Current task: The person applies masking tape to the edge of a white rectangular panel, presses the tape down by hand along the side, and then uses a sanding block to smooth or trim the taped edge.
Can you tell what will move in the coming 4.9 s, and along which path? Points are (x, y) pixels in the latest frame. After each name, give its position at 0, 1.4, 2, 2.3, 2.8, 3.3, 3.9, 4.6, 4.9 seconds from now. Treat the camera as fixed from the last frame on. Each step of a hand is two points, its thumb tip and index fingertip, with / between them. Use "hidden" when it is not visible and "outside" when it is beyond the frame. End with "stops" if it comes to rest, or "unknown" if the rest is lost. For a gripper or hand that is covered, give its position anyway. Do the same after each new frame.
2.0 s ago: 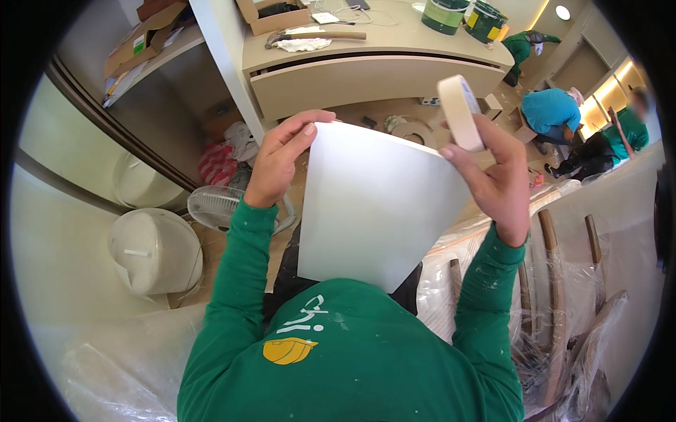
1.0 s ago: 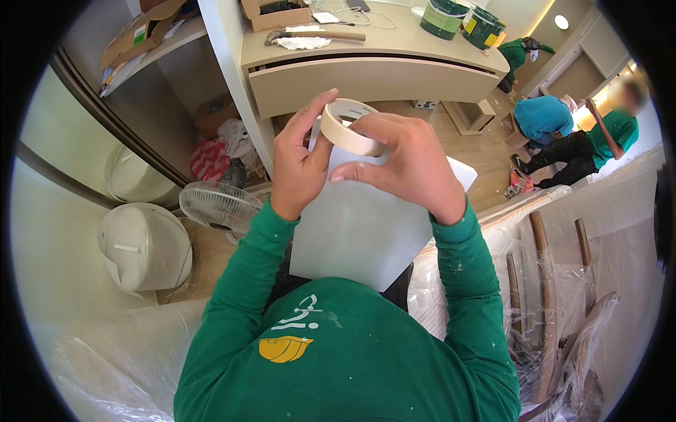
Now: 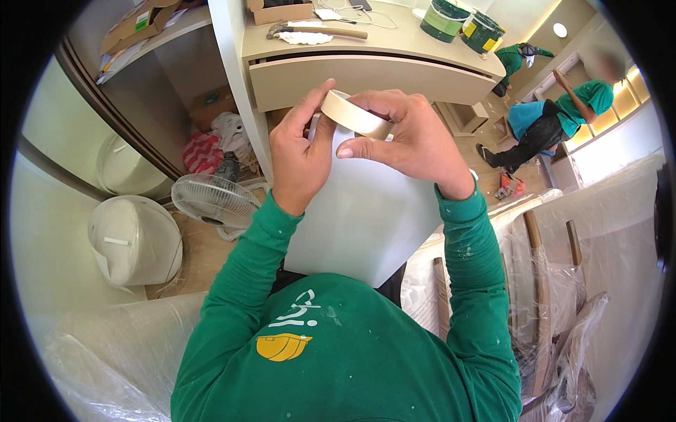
white rectangular panel: (361, 203) (369, 203) (368, 202) (367, 202) (370, 204) (376, 207) (376, 207) (379, 207) (376, 214)
roll of masking tape: (357, 114) (375, 89) (382, 107) (382, 107) (384, 108) (386, 111) (386, 113) (388, 114) (382, 118)
left hand: (334, 110)/(332, 86) (334, 105)/(342, 95) (332, 102)/(344, 94) (348, 112)/(349, 104) (353, 111)/(348, 108) (352, 115)/(346, 113) (351, 112)/(348, 105) (320, 103)/(343, 97) (294, 90)/(326, 90)
right hand: (348, 152)/(347, 118) (373, 128)/(373, 101) (382, 135)/(377, 109) (382, 140)/(377, 112) (383, 145)/(380, 118) (381, 152)/(380, 125) (381, 154)/(381, 128) (384, 147)/(381, 126) (382, 144)/(376, 123)

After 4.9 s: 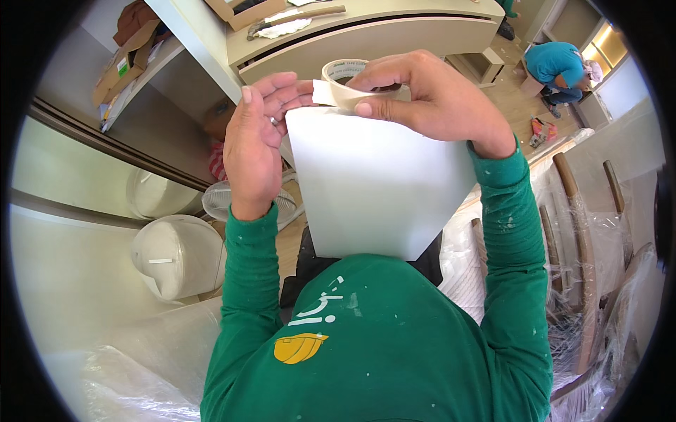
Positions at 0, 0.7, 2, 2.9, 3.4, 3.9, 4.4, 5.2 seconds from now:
white rectangular panel: (375, 185) (372, 186) (383, 159) (377, 152) (384, 157) (387, 158) (386, 160) (398, 178)
roll of masking tape: (354, 83) (405, 105) (392, 103) (382, 107) (427, 108) (431, 109) (422, 108) (437, 118)
left hand: (252, 87)/(291, 75) (298, 104)/(308, 87) (338, 104)/(342, 92) (324, 91)/(327, 92) (327, 90)/(328, 92) (336, 92)/(334, 92) (331, 92)/(329, 95) (321, 101)/(323, 104)
right hand: (360, 110)/(353, 91) (400, 154)/(407, 123) (376, 121)/(385, 112) (372, 122)/(375, 100) (413, 116)/(409, 104) (418, 118)/(414, 104) (418, 117)/(407, 99) (413, 133)/(402, 103)

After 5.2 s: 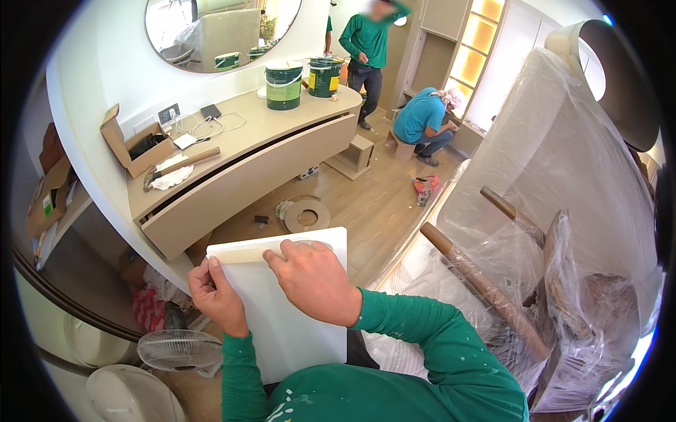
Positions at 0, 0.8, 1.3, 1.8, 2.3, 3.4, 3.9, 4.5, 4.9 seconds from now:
white rectangular panel: (290, 311) (292, 313) (288, 307) (284, 308) (285, 312) (279, 303) stops
left hand: (211, 262)/(214, 264) (209, 262)/(213, 264) (208, 259)/(211, 261) (219, 259)/(219, 262) (217, 257)/(215, 259) (217, 256)/(213, 257) stops

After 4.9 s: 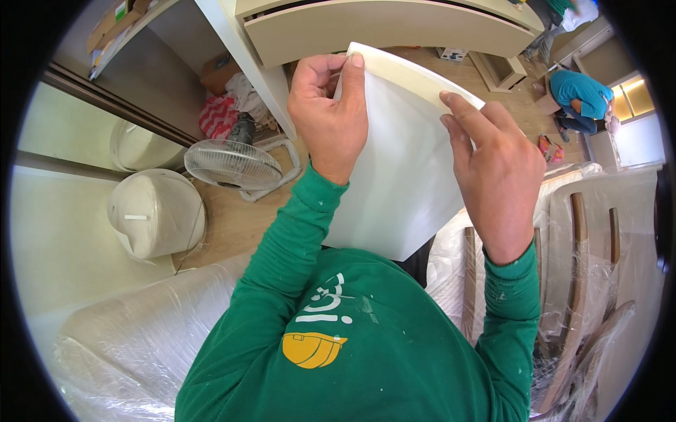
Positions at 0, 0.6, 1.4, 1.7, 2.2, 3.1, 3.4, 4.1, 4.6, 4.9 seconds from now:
left hand: (357, 57)/(347, 61) (359, 57)/(348, 61) (358, 59)/(340, 62) (356, 58)/(337, 57) (353, 56)/(341, 55) (358, 54)/(345, 55) (358, 54)/(345, 56) (356, 54)/(343, 56) (354, 55)/(342, 58) (374, 59)/(340, 54)

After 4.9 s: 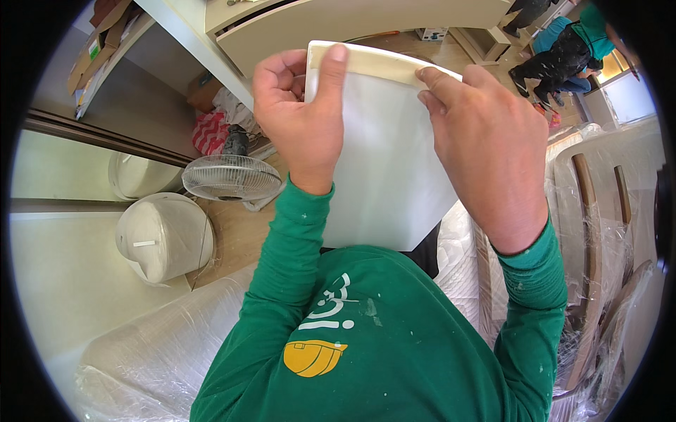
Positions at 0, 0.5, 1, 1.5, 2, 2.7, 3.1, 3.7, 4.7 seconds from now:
white rectangular panel: (388, 153) (392, 155) (392, 160) (390, 159) (386, 160) (387, 163) (390, 162) (382, 155) (375, 146)
left hand: (337, 49)/(304, 51) (342, 45)/(320, 46) (382, 56)/(316, 45) (380, 55)/(320, 39) (373, 54)/(317, 41) (384, 64)/(317, 42) (390, 65)/(319, 41) (368, 47)/(326, 40) (355, 47)/(324, 46)
right hand: (436, 100)/(435, 77) (440, 105)/(441, 81) (441, 104)/(436, 82) (450, 108)/(431, 76) (449, 109)/(429, 78) (438, 110)/(436, 82) (439, 106)/(439, 80) (429, 77)/(422, 66) (419, 83)/(415, 49)

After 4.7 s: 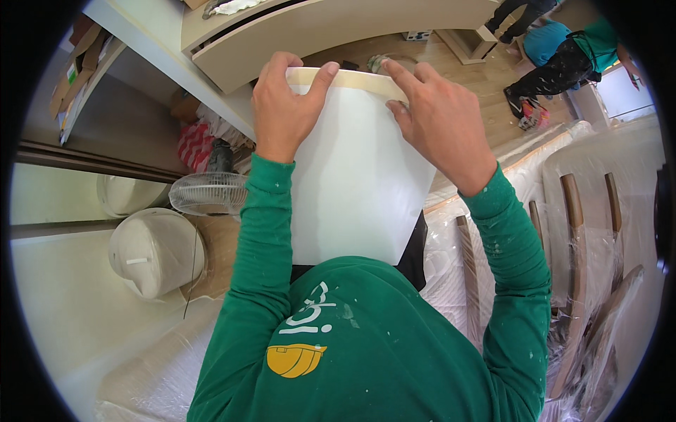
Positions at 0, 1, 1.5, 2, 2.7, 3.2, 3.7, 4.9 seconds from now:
white rectangular panel: (354, 174) (358, 180) (364, 185) (370, 187) (381, 189) (389, 194) stops
roll of masking tape: hidden (447, 121) (469, 133) (495, 138) (504, 142) (504, 139) (501, 134) (511, 149)
left hand: (330, 68)/(298, 67) (353, 85)/(316, 70) (346, 88)/(312, 74) (349, 93)/(312, 80) (354, 103)/(322, 88) (355, 100)/(334, 86) (357, 98)/(347, 84) (372, 102)/(363, 81)
right hand: (399, 105)/(394, 68) (412, 119)/(419, 81) (450, 154)/(443, 133) (488, 161)/(481, 142) (495, 162)/(494, 146) (491, 156)/(489, 143) (489, 154)/(485, 138) (501, 155)/(496, 137)

